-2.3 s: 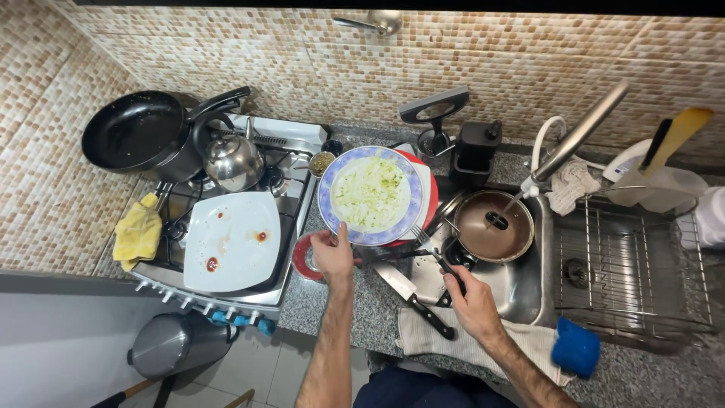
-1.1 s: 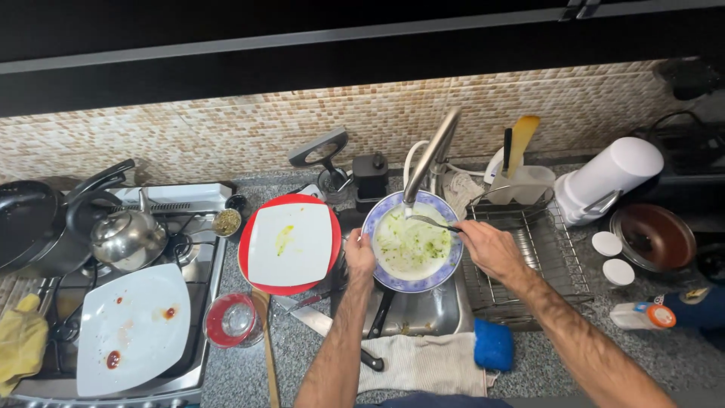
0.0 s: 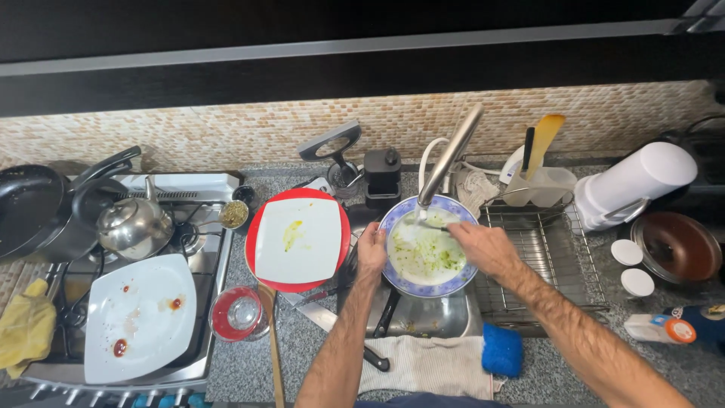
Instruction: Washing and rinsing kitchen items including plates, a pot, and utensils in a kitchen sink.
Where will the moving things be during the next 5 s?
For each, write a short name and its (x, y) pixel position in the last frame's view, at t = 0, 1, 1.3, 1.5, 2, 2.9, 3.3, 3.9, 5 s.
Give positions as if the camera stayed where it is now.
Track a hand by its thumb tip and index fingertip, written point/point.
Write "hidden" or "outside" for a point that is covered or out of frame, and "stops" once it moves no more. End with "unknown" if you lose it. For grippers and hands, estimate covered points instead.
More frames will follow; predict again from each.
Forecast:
white plate with blue patterned rim: (428, 245) (428, 229) (423, 228) (423, 226) (421, 221) (417, 220) (419, 220) (417, 213) (408, 215)
black-handled fork: (439, 229) (440, 243) (443, 241) (446, 234) (459, 218) (450, 229) (451, 220) (444, 230) (438, 224)
left hand: (383, 229)/(389, 228) (381, 216)/(387, 215) (378, 215)/(383, 213) (375, 215)/(381, 212) (375, 214)/(380, 211) (368, 214)/(374, 212) (373, 195)/(375, 193) (380, 178)/(382, 176) (390, 174)/(391, 168)
right hand: (458, 241)/(453, 231) (464, 251)/(460, 239) (466, 249)/(463, 239) (464, 250)/(463, 241) (473, 242)/(474, 235) (472, 237)/(473, 230) (471, 231)/(472, 222) (468, 239)/(462, 231) (461, 238)/(458, 229)

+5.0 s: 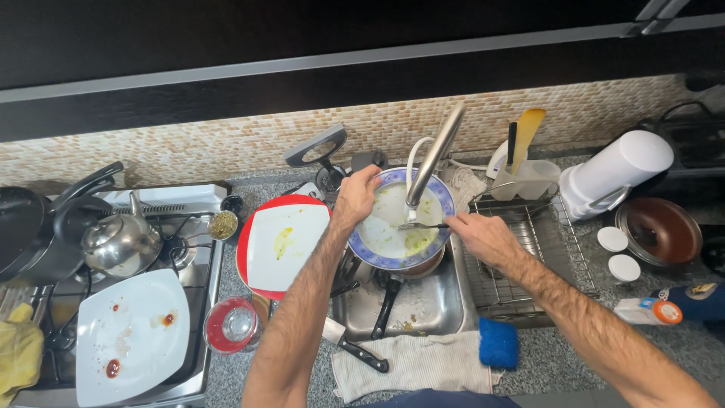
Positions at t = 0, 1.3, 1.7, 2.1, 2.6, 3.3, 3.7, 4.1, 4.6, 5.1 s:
white plate with blue patterned rim: (400, 219) (399, 219) (397, 222) (402, 234) (425, 262) (417, 239) (419, 247) (421, 248) (428, 239) (429, 228)
black-handled fork: (431, 226) (434, 241) (438, 229) (462, 221) (481, 230) (471, 223) (444, 229) (446, 223) (427, 266) (433, 254)
left hand: (380, 178)/(380, 172) (394, 175)/(396, 171) (393, 177)/(396, 174) (390, 191)/(391, 188) (376, 247)/(378, 246) (369, 243)/(374, 240) (367, 245)/(372, 243) (371, 245)/(374, 242) (376, 241)/(381, 239) (377, 237)/(382, 235)
right hand: (454, 239)/(451, 230) (461, 231)/(454, 223) (463, 230)/(455, 222) (469, 240)/(472, 236) (466, 251)/(478, 247) (468, 231)/(481, 230) (459, 237)/(468, 233) (453, 239)/(461, 234) (444, 276)/(444, 269) (443, 279)/(444, 264)

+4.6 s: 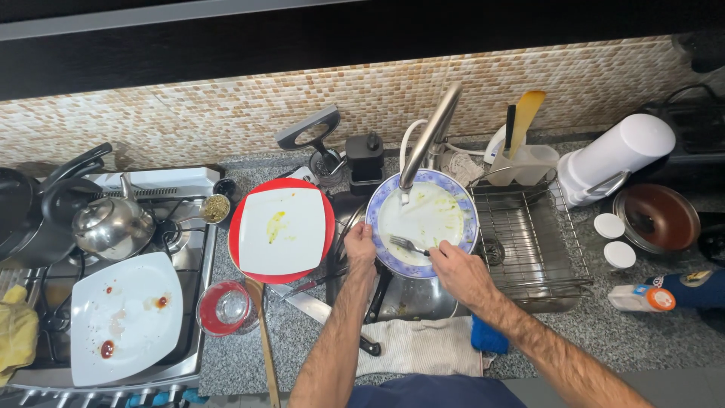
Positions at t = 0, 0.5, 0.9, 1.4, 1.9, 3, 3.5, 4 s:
white plate with blue patterned rim: (421, 223) (423, 212) (417, 209) (415, 210) (404, 209) (391, 202) (387, 198) (387, 205)
black-handled fork: (418, 249) (424, 237) (422, 251) (438, 230) (426, 245) (440, 245) (445, 233) (446, 235)
left hand: (369, 225)/(375, 224) (370, 221)/(375, 219) (365, 219)/(371, 217) (360, 217)/(364, 215) (350, 205)/(352, 204) (341, 185)/(341, 183) stops
right hand: (434, 260)/(435, 252) (434, 262)/(435, 247) (442, 259)/(442, 248) (445, 253)/(447, 244) (445, 245)/(447, 238) (458, 253)/(461, 248) (461, 247)/(463, 240) (461, 243)/(464, 235)

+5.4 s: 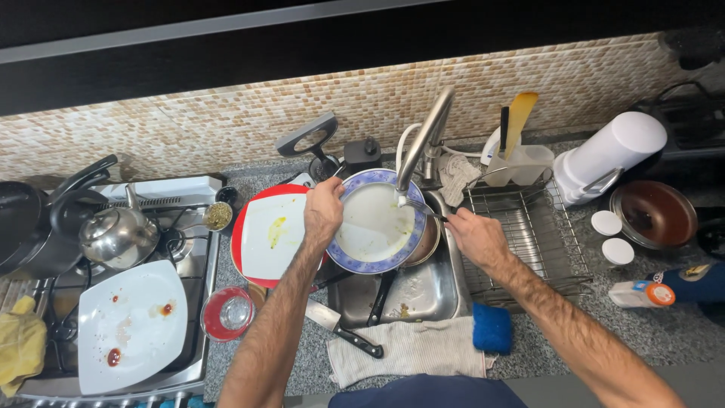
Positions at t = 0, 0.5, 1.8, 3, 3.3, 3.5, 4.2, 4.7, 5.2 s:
white plate with blue patterned rim: (374, 221) (378, 225) (386, 214) (384, 210) (384, 210) (387, 214) (382, 220) (359, 248) (304, 226)
black-handled fork: (433, 213) (430, 218) (419, 250) (437, 247) (431, 248) (417, 242) (414, 239) (436, 287) (418, 287)
left hand: (342, 183)/(342, 183) (355, 182)/(354, 183) (370, 173)/(369, 172) (363, 175)/(361, 180) (356, 178)/(356, 180) (349, 187)/(349, 188) (341, 198)/(340, 200) (310, 266)/(313, 269) (254, 265)/(262, 265)
right hand: (446, 233)/(452, 229) (448, 225)/(451, 219) (448, 255)/(442, 248) (447, 255)/(451, 253) (441, 258)/(444, 255) (429, 261)/(429, 249) (428, 258)/(428, 239) (442, 291)/(432, 294) (407, 304)/(408, 291)

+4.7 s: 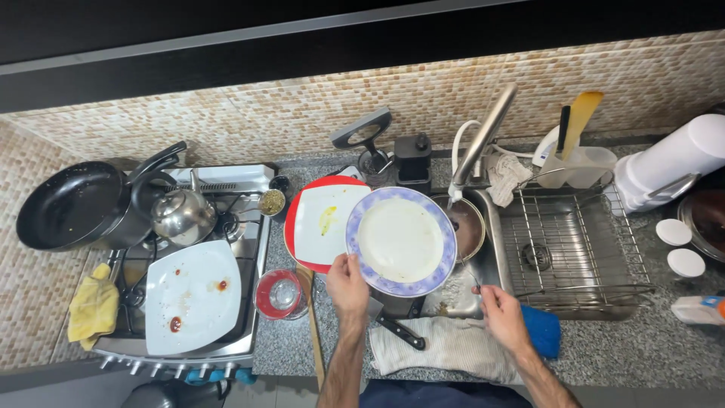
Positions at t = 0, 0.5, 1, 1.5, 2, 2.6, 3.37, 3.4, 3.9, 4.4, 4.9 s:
white plate with blue patterned rim: (401, 241) (347, 217) (329, 222) stops
black-handled fork: (476, 286) (458, 283) (340, 231) stops
large chef's knife with black handle: (374, 314) (374, 314) (374, 314) (374, 314) (380, 313) (371, 328) (443, 225) (442, 224) (424, 253) (437, 241) (467, 235)
blue sponge: (542, 332) (542, 332) (542, 332) (542, 332) (547, 331) (481, 307) (437, 243) (436, 244) (483, 215) (475, 236) (461, 252)
left hand: (355, 254)/(357, 258) (302, 250)/(309, 251) (274, 281)/(272, 277) (344, 320)/(351, 308) (399, 319)/(382, 333) (353, 370)/(351, 369) (432, 252)/(429, 260) (430, 252)/(428, 260) (417, 265)/(411, 276) (436, 253)/(437, 267) (454, 263)/(451, 273)
right hand: (484, 288)/(473, 291) (450, 297)/(450, 285) (356, 267)/(365, 243) (489, 332)/(499, 319) (532, 341)/(556, 308) (496, 289)/(473, 295) (435, 227)/(426, 230) (434, 225)/(426, 228) (489, 201)/(480, 206) (498, 223)/(472, 226) (456, 241)/(450, 244)

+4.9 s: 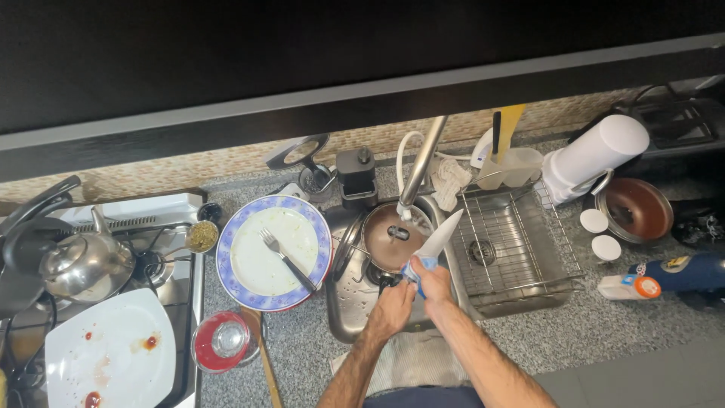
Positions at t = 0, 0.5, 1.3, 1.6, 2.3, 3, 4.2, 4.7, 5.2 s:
large chef's knife with black handle: (424, 256) (426, 256) (408, 295) (407, 277) (412, 295) (404, 282) (348, 326) (349, 303) (373, 247)
blue sponge: (419, 272) (423, 269) (469, 238) (433, 285) (427, 290) (402, 308) (422, 279) (294, 340) hidden
left hand: (415, 288)/(412, 297) (417, 284)/(412, 291) (402, 312)/(395, 324) (397, 301)/(394, 313) (405, 322)/(403, 334) (394, 313)/(392, 319) (338, 355)/(335, 366) (342, 323)/(332, 331) (381, 246)/(375, 250)
right hand: (413, 262)/(407, 265) (419, 252)/(415, 251) (465, 222)/(458, 228) (455, 258)/(429, 259) (423, 274)/(419, 272) (406, 295)/(391, 291) (421, 261)/(418, 263) (386, 286)/(388, 284) (382, 266)/(378, 246)

